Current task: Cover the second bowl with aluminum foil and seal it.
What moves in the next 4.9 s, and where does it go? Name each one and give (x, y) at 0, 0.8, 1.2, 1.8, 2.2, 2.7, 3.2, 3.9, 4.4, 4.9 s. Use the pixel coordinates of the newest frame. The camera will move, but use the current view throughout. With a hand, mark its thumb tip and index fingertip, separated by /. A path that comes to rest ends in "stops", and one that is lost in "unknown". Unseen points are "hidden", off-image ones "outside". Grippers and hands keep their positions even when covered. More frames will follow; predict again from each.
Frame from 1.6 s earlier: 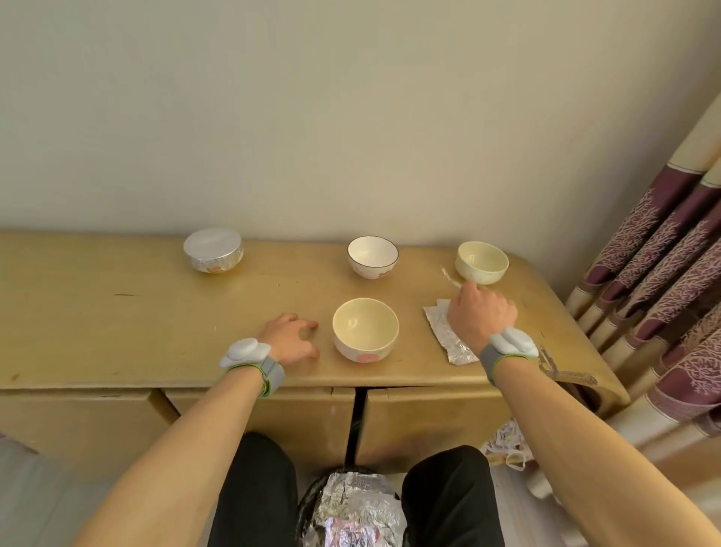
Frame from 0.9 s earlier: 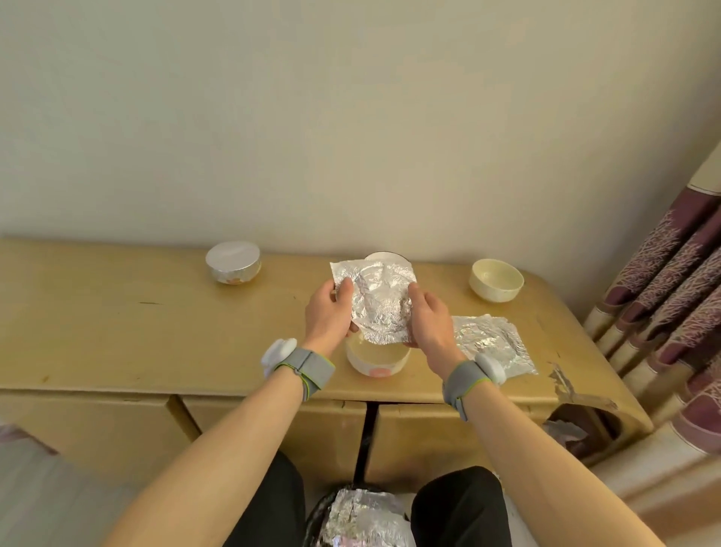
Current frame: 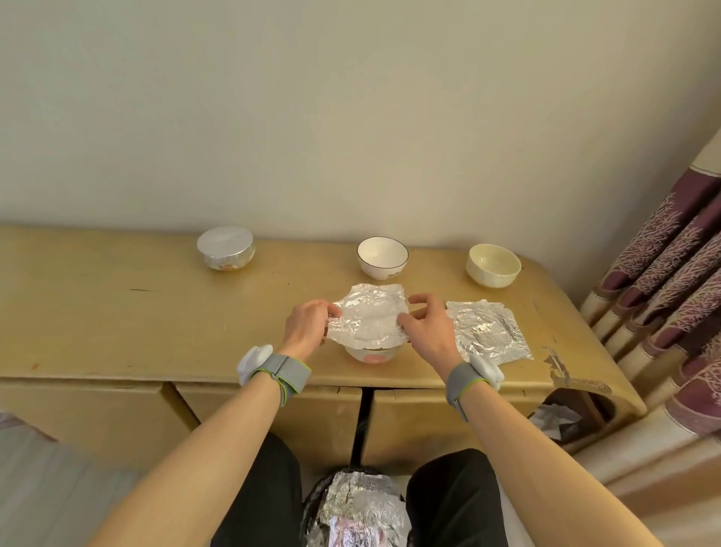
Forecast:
cream bowl with pink pattern: (372, 350) (372, 350) (372, 350) (376, 319) (376, 325) (382, 335) (375, 340) (375, 320) (373, 306) (373, 317)
left hand: (325, 316)/(342, 313) (354, 307)/(359, 292) (368, 317)/(366, 292) (362, 320)/(360, 299) (365, 323)/(361, 288) (382, 332)/(375, 307) (333, 314)/(334, 324) (363, 310)/(361, 289) (361, 314)/(360, 295) (348, 305)/(330, 290)
right hand: (401, 316)/(406, 303) (407, 308)/(405, 295) (385, 317)/(384, 296) (388, 315)/(386, 300) (407, 303)/(407, 302) (404, 310)/(404, 314) (410, 316)/(405, 328) (384, 307)/(381, 293) (386, 305)/(378, 295) (400, 297)/(401, 293)

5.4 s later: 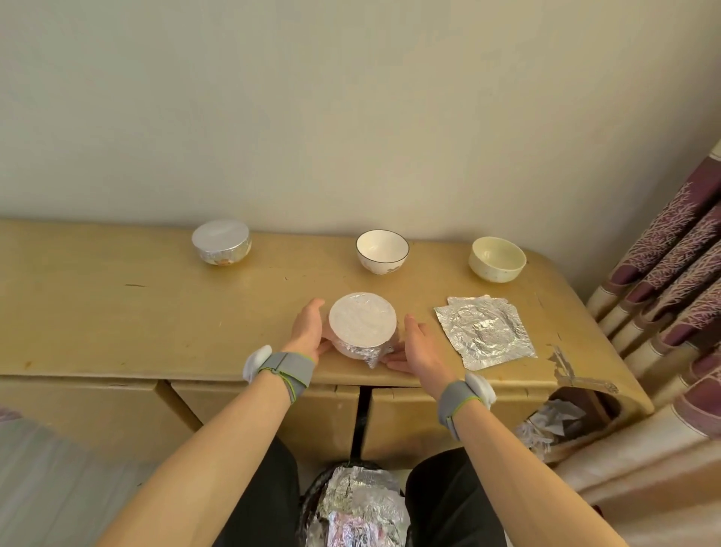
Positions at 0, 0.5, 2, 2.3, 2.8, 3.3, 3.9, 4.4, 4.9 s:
left hand: (322, 301)/(326, 308) (362, 293)/(364, 282) (324, 304)/(337, 300) (319, 309)/(320, 320) (324, 291)/(329, 296) (348, 305)/(342, 289) (336, 305)/(338, 290) (321, 296)/(330, 292) (309, 315)/(318, 327)
right hand: (406, 315)/(401, 329) (375, 292)/(370, 281) (403, 292)/(385, 302) (403, 307)/(391, 318) (406, 319)/(400, 336) (369, 298)/(360, 291) (377, 300)/(363, 294) (382, 285)/(374, 294) (393, 305)/(386, 320)

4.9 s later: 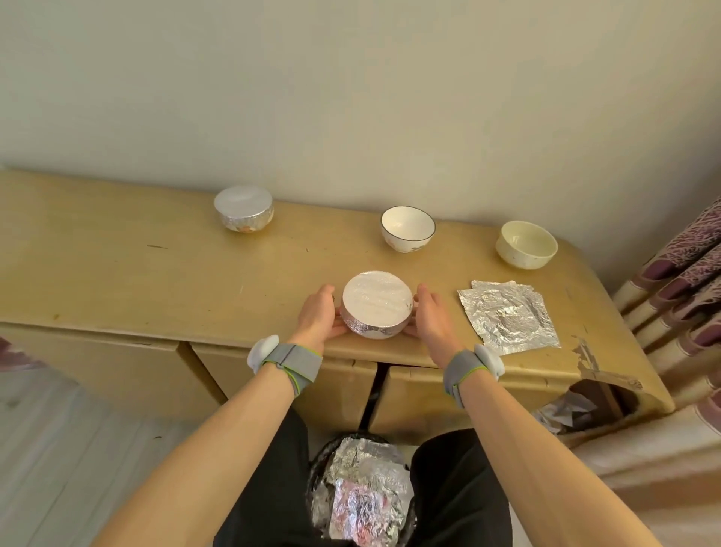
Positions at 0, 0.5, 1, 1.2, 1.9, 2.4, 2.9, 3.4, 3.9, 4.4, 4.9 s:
left hand: (331, 288)/(340, 300) (349, 272)/(346, 265) (367, 280)/(371, 269) (364, 280)/(372, 267) (354, 277)/(368, 273) (326, 301)/(331, 308) (332, 276)/(342, 284) (379, 269)/(384, 262) (360, 279)/(375, 272) (353, 272)/(367, 276) (347, 297)/(352, 307)
right hand: (418, 283)/(409, 299) (420, 284)/(415, 295) (390, 275)/(373, 273) (395, 279)/(377, 277) (406, 269)/(379, 282) (418, 283)/(401, 295) (421, 296)/(412, 307) (399, 275)/(394, 262) (397, 275)/(388, 274) (407, 272)/(387, 279) (417, 295)/(410, 300)

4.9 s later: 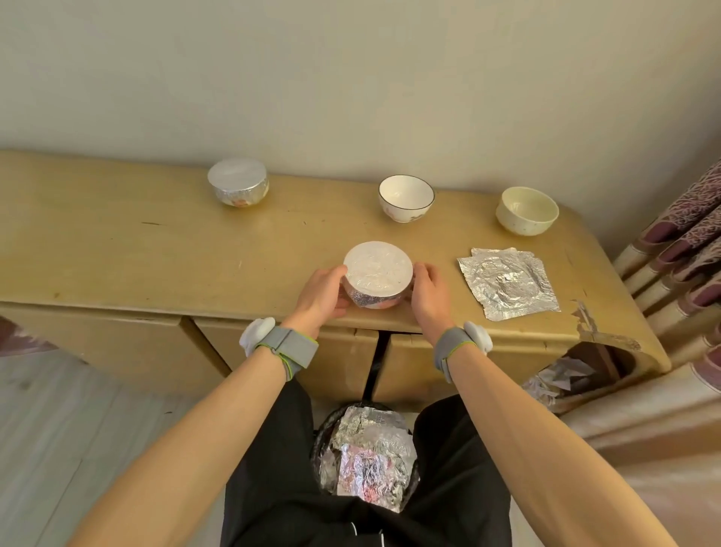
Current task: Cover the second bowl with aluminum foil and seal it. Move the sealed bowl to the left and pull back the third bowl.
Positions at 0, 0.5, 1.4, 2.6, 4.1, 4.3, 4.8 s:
cream bowl with pink pattern: (377, 279) (376, 275) (379, 277) (371, 269) (308, 187) stops
aluminum foil sheet: (377, 268) (376, 265) (379, 270) (371, 258) (308, 178) stops
left hand: (347, 266)/(352, 276) (335, 249)/(339, 259) (358, 243)/(370, 236) (343, 264)/(346, 269) (268, 244)/(264, 229) (268, 244)/(264, 229) (271, 246)/(267, 235)
right hand: (416, 263)/(409, 268) (427, 267)/(417, 282) (404, 250)/(391, 246) (400, 267)/(398, 272) (316, 193)/(321, 197) (314, 191)/(320, 206) (395, 205)/(396, 226)

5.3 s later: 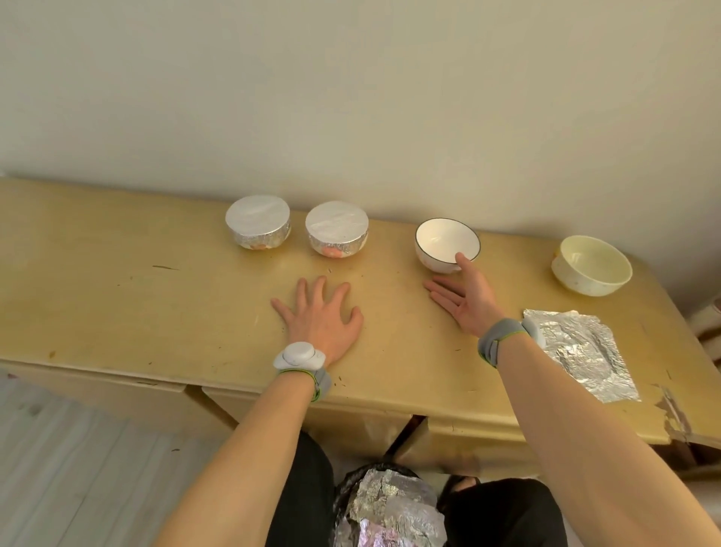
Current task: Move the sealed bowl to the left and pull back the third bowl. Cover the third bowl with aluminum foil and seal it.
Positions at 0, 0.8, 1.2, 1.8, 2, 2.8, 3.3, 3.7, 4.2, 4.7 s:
white bowl with dark rim: (447, 245) (463, 364) (489, 432) stops
aluminum foil sheet: (580, 352) (580, 352) (580, 352) (579, 348) (579, 348) (490, 257) (445, 298) (428, 317) (431, 333) (433, 320)
left hand: (355, 307)/(346, 286) (374, 342)/(365, 322) (379, 345)/(366, 315) (379, 347)/(365, 317) (379, 345)/(366, 317) (421, 273)/(414, 309) (419, 298)/(408, 294) (390, 275)/(390, 311) (404, 285)/(398, 315) (398, 278)/(393, 314)
right hand: (452, 255)/(453, 265) (461, 347)/(456, 347) (502, 340)/(504, 349) (543, 369)/(541, 370) (546, 377)/(538, 375) (493, 313)/(490, 313) (504, 300)/(512, 301) (490, 302)/(483, 322) (494, 307)/(484, 337) (500, 297)/(477, 330)

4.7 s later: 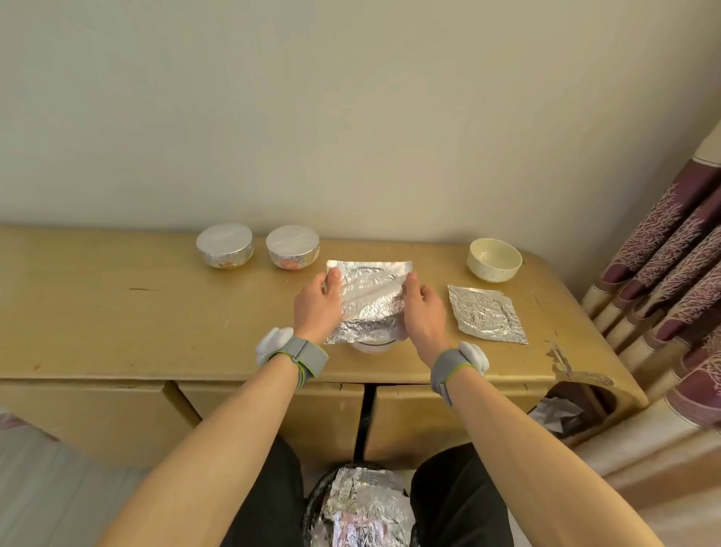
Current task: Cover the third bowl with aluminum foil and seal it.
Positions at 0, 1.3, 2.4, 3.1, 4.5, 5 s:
aluminum foil sheet: (370, 301) (372, 319) (379, 324) (375, 321) (366, 324) (371, 325)
left hand: (337, 266)/(336, 294) (338, 290)/(337, 308) (366, 293)/(360, 282) (369, 311)/(367, 288) (322, 299)/(328, 313) (365, 305)/(354, 286)
right hand: (411, 272)/(400, 301) (410, 298)/(404, 309) (410, 295)/(412, 299) (384, 310)/(384, 292) (407, 319)/(404, 330) (381, 302)/(378, 290)

